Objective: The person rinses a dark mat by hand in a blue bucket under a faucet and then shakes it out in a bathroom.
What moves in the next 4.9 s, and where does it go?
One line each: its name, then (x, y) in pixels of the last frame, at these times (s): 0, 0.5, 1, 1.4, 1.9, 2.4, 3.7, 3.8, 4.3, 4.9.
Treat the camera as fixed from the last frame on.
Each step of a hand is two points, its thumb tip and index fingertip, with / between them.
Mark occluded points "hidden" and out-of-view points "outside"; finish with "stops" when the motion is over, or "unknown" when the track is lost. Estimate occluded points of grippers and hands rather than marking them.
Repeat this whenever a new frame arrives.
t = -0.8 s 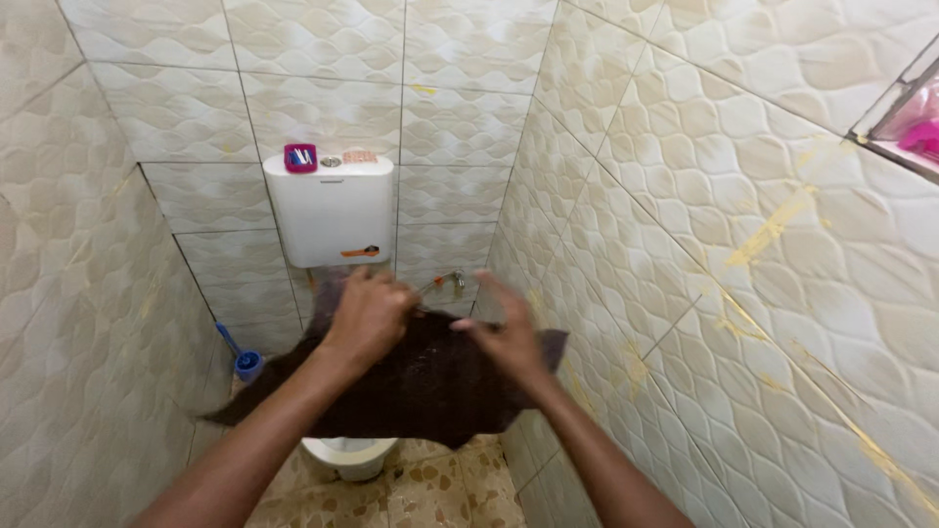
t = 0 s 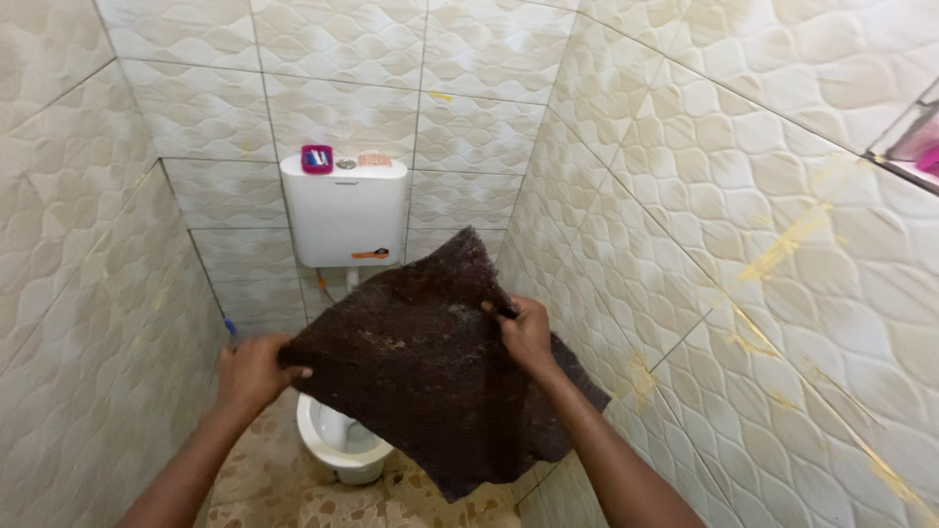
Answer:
dark brown mat: (433, 367) (435, 350) (424, 352) (426, 387) (422, 381) (400, 314) (434, 350) (428, 355) (447, 358) (419, 360)
left hand: (308, 372)/(298, 348) (290, 322)/(299, 311) (295, 339)/(305, 325) (302, 341)/(313, 329) (324, 316)/(335, 300) (278, 225)/(288, 220) (289, 312)/(291, 309) (277, 315)/(278, 310) (280, 292)/(284, 291) (276, 308)/(274, 305)
right hand: (489, 308)/(488, 309) (553, 289)/(552, 289) (546, 320)/(547, 318) (551, 350)/(550, 345) (548, 351)/(548, 357) (551, 271)/(563, 276) (557, 276)/(552, 264) (560, 272)/(554, 269) (551, 281)/(548, 271) (568, 292)/(563, 286)

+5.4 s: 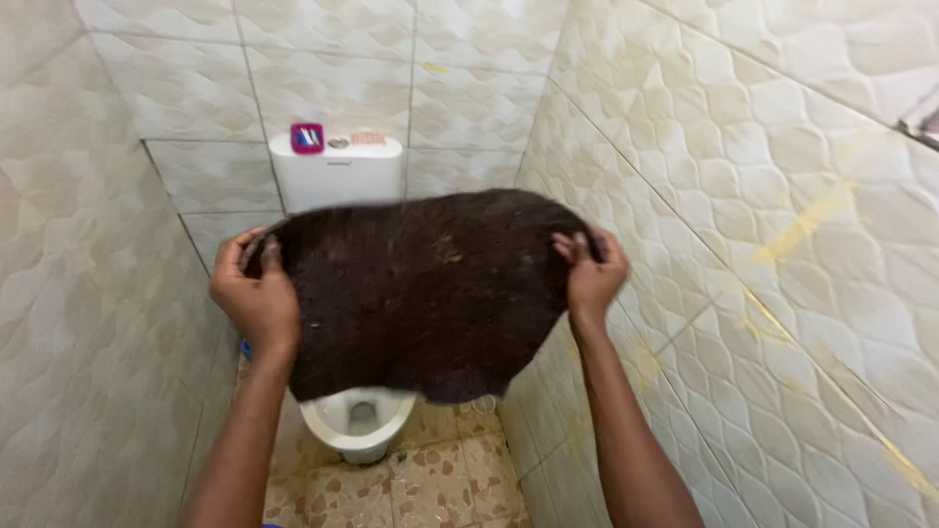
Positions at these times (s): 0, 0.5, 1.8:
dark brown mat: (423, 296) (442, 344) (414, 342)
left hand: (268, 234)/(266, 232) (290, 257)/(288, 254) (290, 274)/(290, 272)
right hand: (578, 229)/(574, 225) (574, 248)/(571, 248) (597, 264)/(592, 259)

